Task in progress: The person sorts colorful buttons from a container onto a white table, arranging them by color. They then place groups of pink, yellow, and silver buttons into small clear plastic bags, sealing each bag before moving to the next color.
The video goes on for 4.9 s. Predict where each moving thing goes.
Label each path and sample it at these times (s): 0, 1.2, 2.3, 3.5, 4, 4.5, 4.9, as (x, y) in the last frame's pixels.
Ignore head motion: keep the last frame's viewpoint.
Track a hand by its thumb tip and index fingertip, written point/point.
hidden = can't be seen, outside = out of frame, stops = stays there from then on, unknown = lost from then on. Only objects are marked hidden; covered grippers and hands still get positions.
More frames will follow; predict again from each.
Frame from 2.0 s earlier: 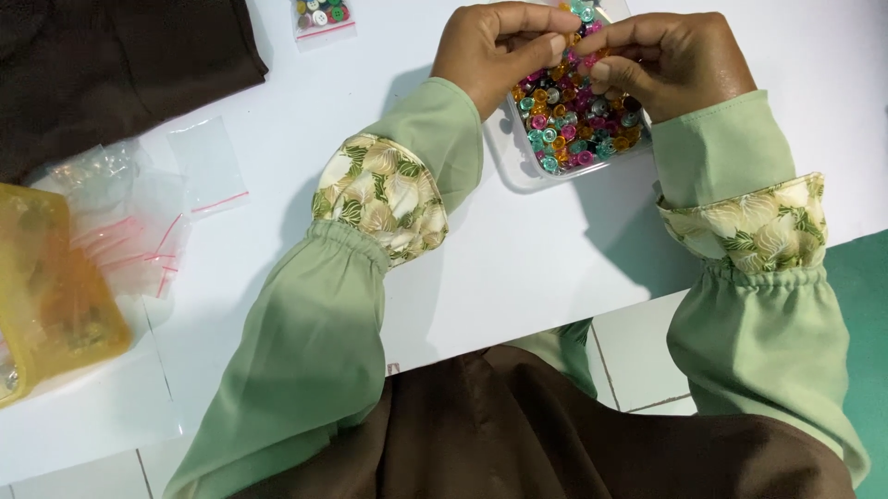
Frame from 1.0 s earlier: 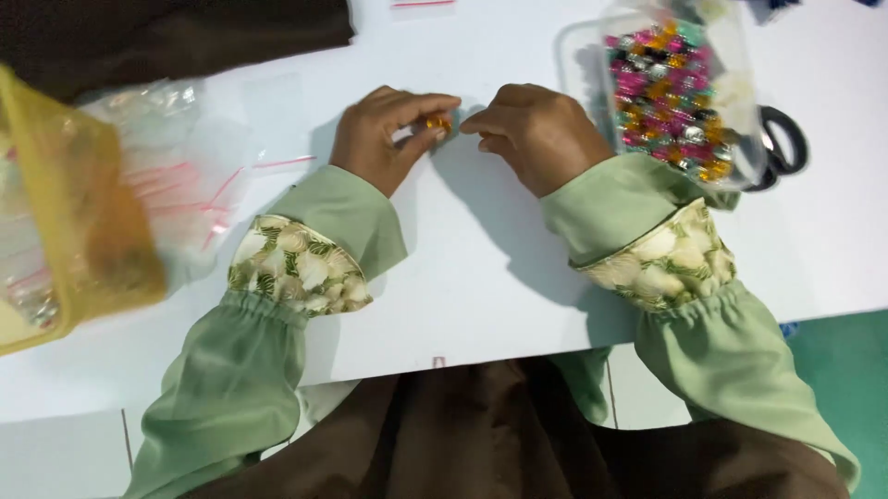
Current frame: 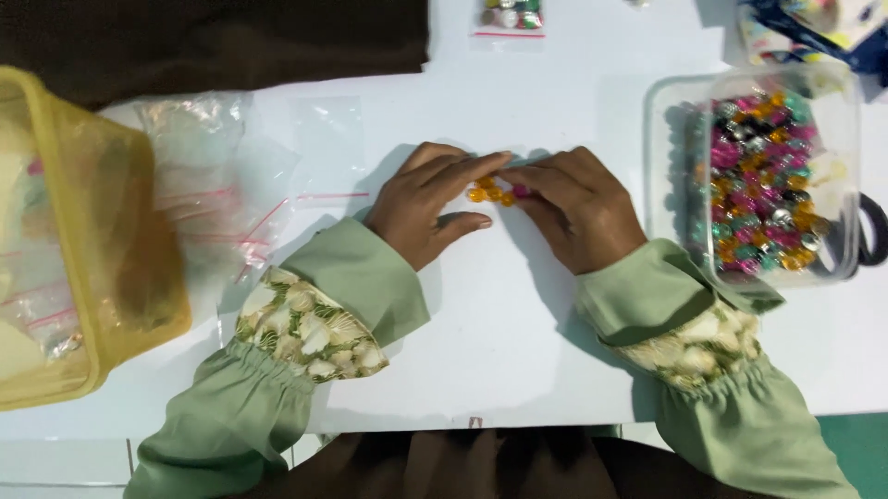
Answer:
left hand: (487, 223)/(504, 155) (725, 212)/(717, 236) (768, 187)/(751, 225) (498, 214)/(497, 194) (484, 226)/(490, 169) (484, 217)/(489, 171) (484, 224)/(486, 155)
right hand: (521, 191)/(509, 171) (771, 244)/(781, 240) (873, 256)/(859, 234) (542, 200)/(534, 196) (515, 207)/(507, 186) (520, 194)/(514, 174) (503, 203)/(495, 168)

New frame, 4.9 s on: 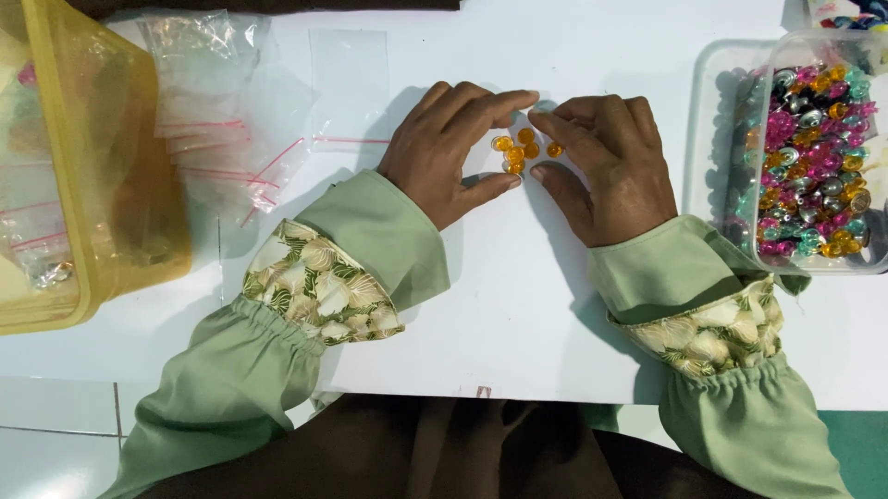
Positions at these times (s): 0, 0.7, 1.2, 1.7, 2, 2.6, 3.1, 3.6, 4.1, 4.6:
small clear zip bag with red seal: (350, 90) (350, 90) (350, 90) (350, 90) (350, 90) (350, 90) (355, 114) (470, 148) (477, 159) (476, 171)
left hand: (516, 181)/(531, 98) (517, 168)/(538, 113) (514, 166)/(530, 116) (514, 165)/(539, 124) (525, 184)/(539, 122) (248, 138)/(285, 87) (285, 153)/(311, 103) (458, 182)/(454, 175) (477, 178)/(450, 175) (468, 173)/(450, 182)
right hand: (540, 158)/(539, 116) (542, 158)/(535, 132) (563, 156)/(554, 131) (561, 153)/(551, 131) (578, 140)/(555, 121) (425, 185)/(402, 169) (345, 153)/(342, 181) (488, 171)/(488, 172) (504, 178)/(512, 165) (474, 192)/(492, 180)

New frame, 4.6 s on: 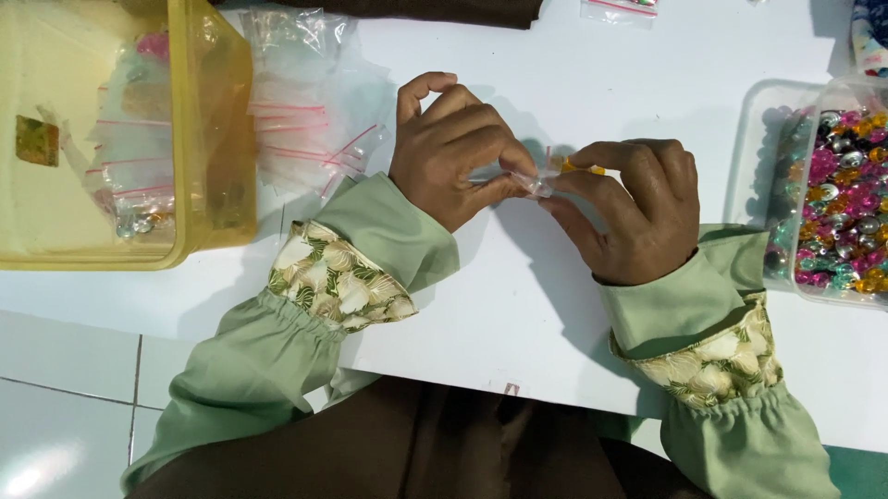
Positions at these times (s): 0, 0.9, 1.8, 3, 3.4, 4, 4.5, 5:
small clear zip bag with red seal: (534, 173) (534, 178) (541, 166) (557, 151) (559, 148) (554, 155) (552, 152) (532, 167)
left hand: (540, 169)/(522, 175) (552, 172)/(548, 181) (562, 237)/(569, 103) (531, 124)/(542, 76) (544, 144)/(549, 108) (512, 109)/(521, 79) (570, 222)/(577, 99) (559, 185)/(574, 125)
right hand: (542, 187)/(560, 177) (556, 203)/(563, 181) (592, 188)/(585, 184) (582, 196)/(592, 186) (610, 177)/(601, 159) (588, 193)/(596, 197) (586, 193)/(578, 168) (540, 215)/(549, 168)

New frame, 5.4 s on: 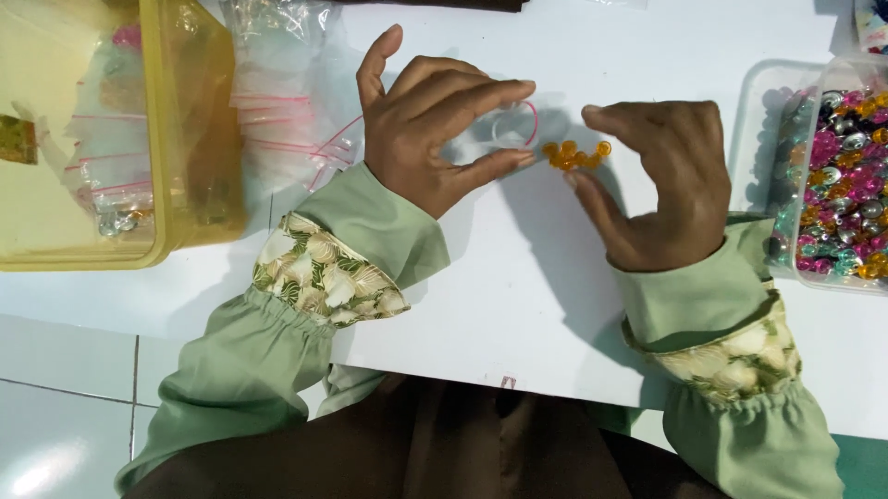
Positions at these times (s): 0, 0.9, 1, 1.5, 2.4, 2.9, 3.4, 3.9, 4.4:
small clear zip bag with red seal: (497, 132) (522, 160) (525, 165) (515, 143) (521, 160) (523, 146) (506, 133) (522, 163) (526, 175)
bunch of translucent orange buttons: (573, 155) (573, 155) (573, 155) (573, 155) (638, 141) (512, 167) (495, 154) (498, 181) (494, 188)
left hand: (538, 149)/(528, 91) (553, 196)/(559, 135) (557, 202)/(561, 138) (543, 171)/(543, 111) (553, 193)/(559, 126) (551, 176)/(557, 116) (536, 157)/(535, 97) (556, 196)/(561, 129) (561, 215)/(568, 138)
right hand: (573, 165)/(594, 116) (602, 145)/(598, 130) (611, 147)/(617, 131) (584, 156)/(569, 133) (614, 138)/(615, 125) (610, 147)/(596, 130) (565, 171)/(543, 170) (621, 136)/(607, 145) (577, 187)/(575, 171)

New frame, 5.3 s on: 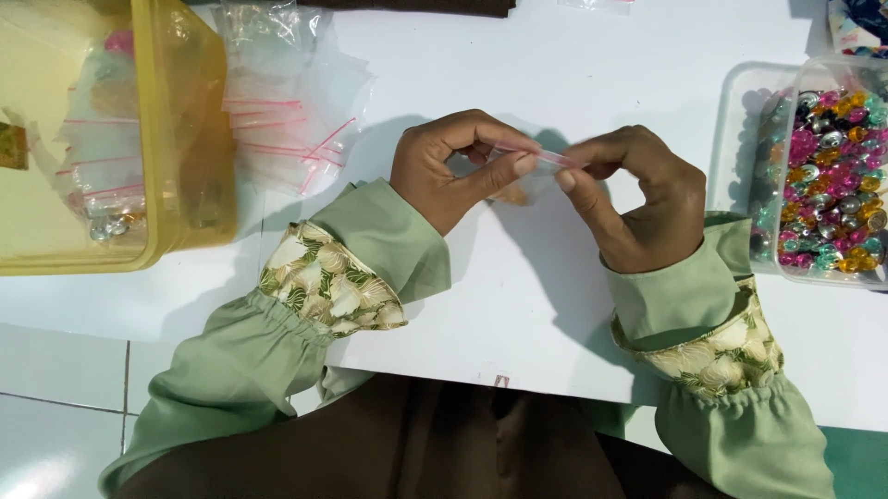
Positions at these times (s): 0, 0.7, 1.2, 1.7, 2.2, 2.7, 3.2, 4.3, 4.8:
small clear zip bag with red seal: (527, 173) (530, 175) (554, 153) (577, 116) (587, 118) (569, 125) (540, 157) (526, 159) (423, 232)
bunch of translucent orange buttons: (509, 194) (515, 191) (531, 184) (551, 172) (552, 148) (553, 170) (525, 185) (508, 186) (432, 255)
left hand: (531, 160)/(534, 153) (531, 165)/(532, 163) (544, 195)/(550, 169) (535, 171)/(543, 135) (551, 207)/(557, 124) (536, 178)/(557, 151) (520, 145)/(529, 136) (511, 138)/(518, 128) (443, 239)/(438, 215)
right hand: (569, 172)/(568, 159) (571, 171)/(568, 172) (616, 150)/(605, 145) (593, 148)/(585, 152) (575, 159)/(571, 153) (587, 146)/(592, 127) (578, 156)/(582, 143) (562, 152)/(560, 155) (483, 224)/(484, 206)

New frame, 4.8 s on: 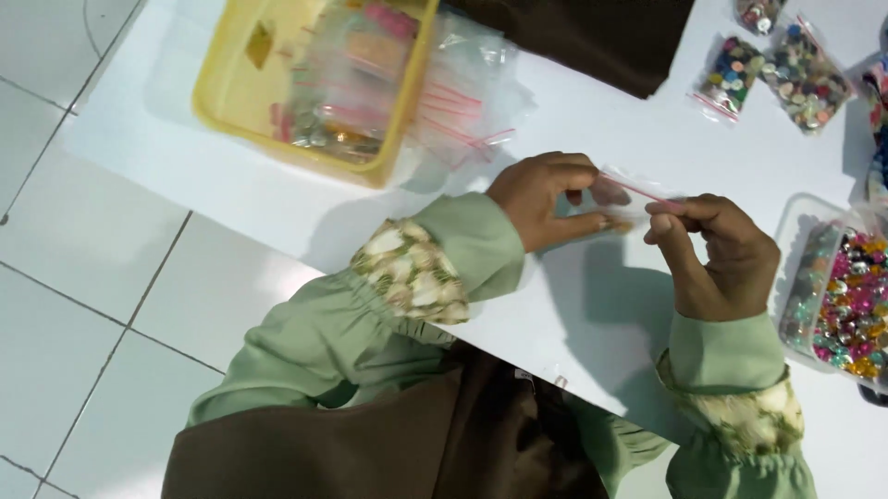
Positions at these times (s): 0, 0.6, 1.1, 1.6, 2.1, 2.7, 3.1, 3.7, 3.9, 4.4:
small clear zip bag with red seal: (627, 204) (308, 37) (365, 60) (611, 133) hidden hidden hidden hidden hidden hidden
bunch of translucent orange buttons: (616, 226) (333, 12) (376, 32) (633, 104) hidden hidden hidden hidden hidden hidden
left hand: (609, 224)/(598, 208) (301, 13)/(340, 4) (356, 60)/(381, 40) (750, 271)/(805, 230) (837, 218)/(832, 235) (880, 248)/outside (798, 294)/(830, 288) (866, 294)/(886, 294) (854, 292)/(881, 287) (851, 297)/(872, 288)
right hand: (659, 217)/(655, 206) (376, 43)/(369, 40) (437, 132)/(400, 96) (716, 334)/(724, 293) (865, 280)/(862, 263) outside outside (846, 331)/(840, 305) (840, 320)/(837, 322) (883, 316)/(881, 307)

